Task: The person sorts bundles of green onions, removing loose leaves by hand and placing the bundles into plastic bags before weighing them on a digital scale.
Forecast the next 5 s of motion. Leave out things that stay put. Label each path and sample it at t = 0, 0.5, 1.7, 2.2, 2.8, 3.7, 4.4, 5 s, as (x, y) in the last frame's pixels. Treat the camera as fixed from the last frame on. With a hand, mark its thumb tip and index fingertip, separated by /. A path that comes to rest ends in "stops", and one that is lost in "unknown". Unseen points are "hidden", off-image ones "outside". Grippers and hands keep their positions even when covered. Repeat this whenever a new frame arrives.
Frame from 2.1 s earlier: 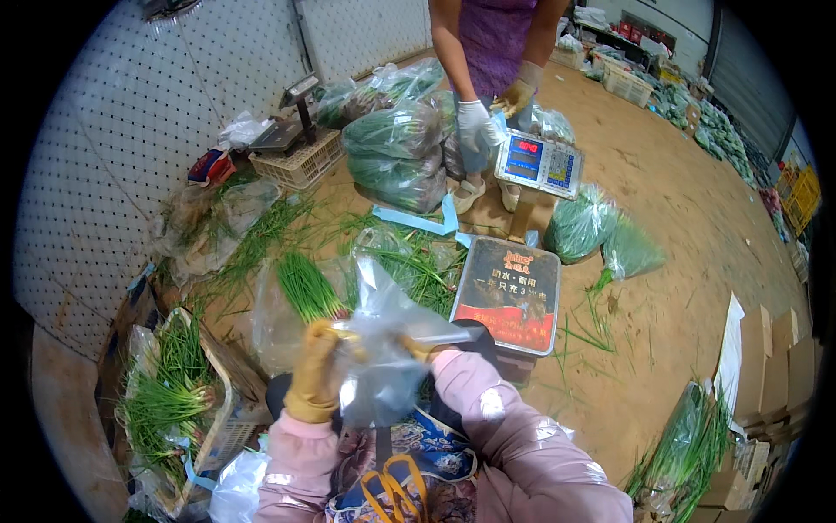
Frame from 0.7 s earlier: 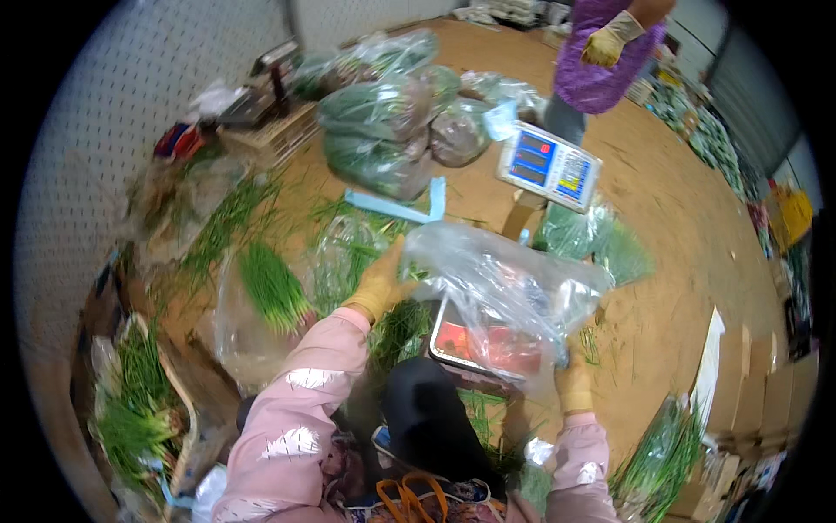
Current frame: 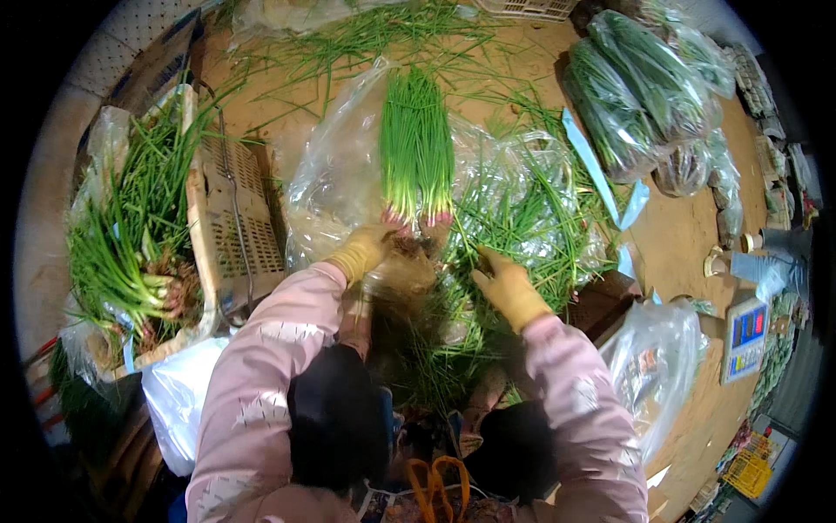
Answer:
bunch of green onions: hidden (437, 155) (438, 162) (518, 208) (482, 324) (482, 296) (447, 263) (440, 301)
left hand: (390, 245)/(389, 230) (401, 256)/(403, 242) (356, 214)/(370, 208) (413, 255)/(409, 227) (477, 399)/(491, 375) (480, 405)/(487, 392) (466, 405)/(469, 380) (461, 406)/(474, 378)
right hand: (474, 274)/(481, 247) (432, 222)/(456, 214) (423, 229)/(447, 222) (498, 288)/(505, 266) (460, 441)/(469, 424) (504, 410)/(501, 415) (475, 393)/(499, 357) (519, 512)/(529, 495)

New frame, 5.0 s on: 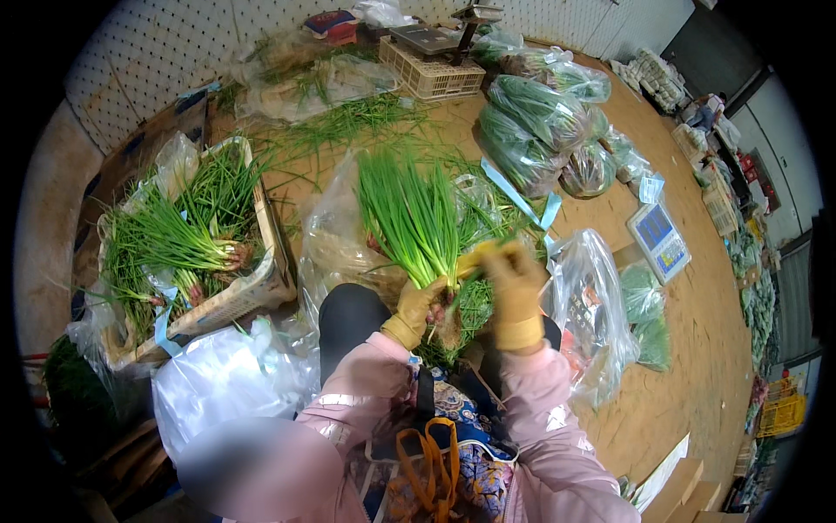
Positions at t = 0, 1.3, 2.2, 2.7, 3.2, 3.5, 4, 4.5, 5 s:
bunch of green onions: (421, 233) (484, 276) (581, 300) stops
bunch of green onions: hidden hidden hidden (391, 207) (400, 203) (408, 184) (437, 174) (445, 202) (453, 207)
left hand: (444, 276)/(448, 269) (568, 261)/(562, 241) (362, 227)/(363, 229) (393, 254)/(398, 249) (411, 231)/(418, 239) (415, 222)/(423, 227) (443, 240)/(448, 236) (438, 267)/(443, 269) (443, 268)/(444, 267)
right hand: (482, 254)/(483, 249) (565, 314)/(572, 298) (563, 299)/(549, 295) (395, 246)/(406, 252) (419, 243)/(414, 259) (438, 216)/(443, 211) (458, 223)/(458, 226) (466, 211)/(469, 217) (441, 239)/(453, 242)

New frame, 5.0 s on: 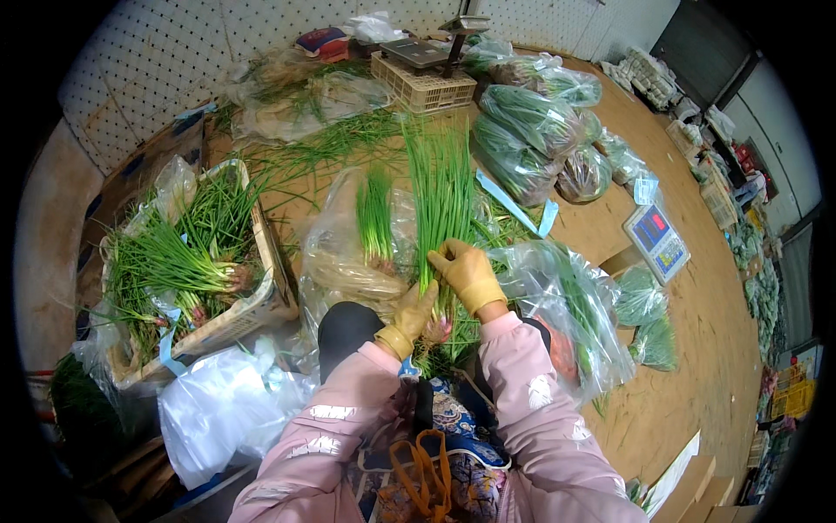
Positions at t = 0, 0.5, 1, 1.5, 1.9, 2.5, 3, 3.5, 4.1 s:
clear plastic bag: (570, 314) (570, 314) (570, 314) (570, 314) (570, 314) (540, 315) (565, 276) (551, 315) (551, 315)
bunch of green onions: (441, 222) (435, 231) (426, 238) (427, 209) (451, 202) (469, 289) (557, 296) hidden hidden
left hand: (435, 283)/(437, 282) (431, 280)/(447, 288) (450, 298)/(445, 283) (452, 299)/(445, 278) (455, 300)/(456, 276) (477, 248)/(467, 237) (557, 206)/(553, 203) (405, 285)/(396, 270) (365, 267)/(352, 268)
right hand: (432, 255)/(443, 257) (470, 228)/(477, 241) (480, 215)/(468, 223) (421, 286)/(443, 258) (513, 280)/(524, 255) (517, 334)/(526, 316) (588, 338)/(595, 334) (564, 328)/(565, 317) (431, 294)/(431, 285)

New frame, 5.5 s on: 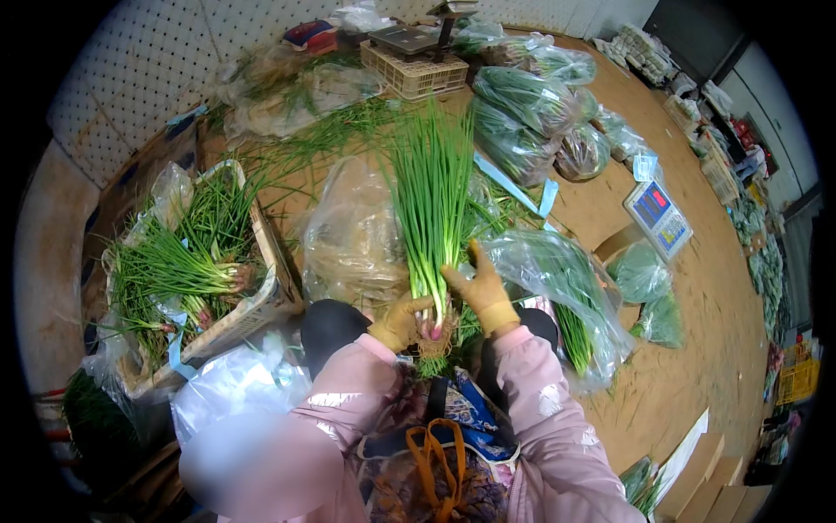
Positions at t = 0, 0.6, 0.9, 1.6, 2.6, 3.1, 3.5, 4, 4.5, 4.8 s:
bunch of green onions: (431, 222) (423, 230) (425, 220) (425, 226) (410, 225) (406, 226) (407, 221) (417, 210) (409, 231) (400, 216)
left hand: (429, 293)/(443, 292) (447, 303)/(451, 308) (444, 303)/(448, 300) (438, 306)/(439, 300) (439, 307)/(434, 293) (435, 300)/(429, 285) (437, 304)/(432, 289) (439, 299)/(434, 287) (438, 284)/(447, 283) (435, 284)/(442, 289)
right hand: (450, 268)/(469, 248) (450, 276)/(470, 258) (453, 270)/(474, 246) (460, 260)/(464, 253) (429, 246)/(439, 245) (491, 252)/(484, 254) (459, 211)/(454, 213) (449, 158)/(453, 163) (534, 166)/(531, 170) (458, 240)/(466, 227)

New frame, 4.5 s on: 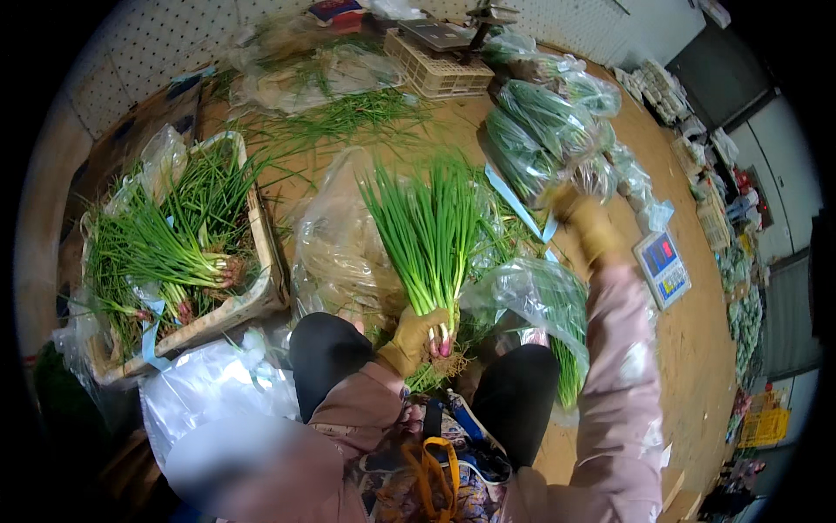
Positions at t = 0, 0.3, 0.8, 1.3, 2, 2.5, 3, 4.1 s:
bunch of green onions: (428, 255) (421, 237) (425, 244) (460, 251) (460, 260) (481, 271) (485, 277) (494, 202)
left hand: (447, 311)/(454, 310) (444, 311)/(448, 315) (443, 318)/(446, 316) (459, 326)/(450, 308) (468, 314)/(451, 287) (480, 303)/(467, 273) (478, 238)/(480, 214) (464, 253)/(462, 252)
right hand: (559, 200)/(554, 204) (471, 266)/(479, 252) (531, 222)/(527, 226) (454, 293)/(445, 290) (453, 324)/(443, 320) (470, 336)/(447, 334) (463, 346)/(446, 331) (489, 299)/(491, 275)

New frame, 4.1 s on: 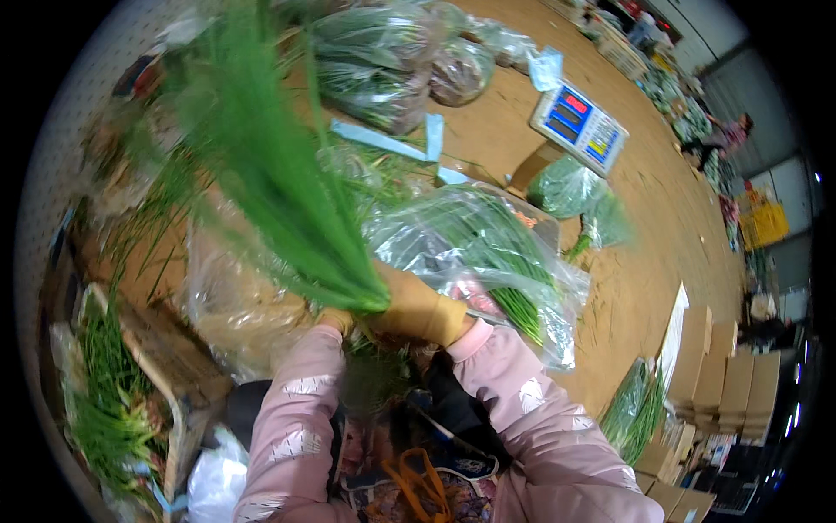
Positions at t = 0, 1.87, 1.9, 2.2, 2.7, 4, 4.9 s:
clear plastic bag: (477, 255) (477, 255) (477, 255) (477, 255) (462, 258) (285, 218) (280, 232)
bunch of green onions: (287, 203) (550, 321) (550, 321) (550, 321) (550, 321) hidden hidden
left hand: (343, 238)/(344, 236) (388, 458)/(404, 417) (389, 461)/(405, 419) (403, 470)/(400, 424) (347, 311)/(343, 281) (262, 259)/(250, 248) (269, 297)/(205, 276)
right hand: (362, 310)/(350, 280) (408, 424)/(404, 404) (407, 426)/(404, 405) (428, 424)/(419, 413) (584, 334)/(622, 317) (429, 213)/(419, 206) (378, 238)/(376, 216)

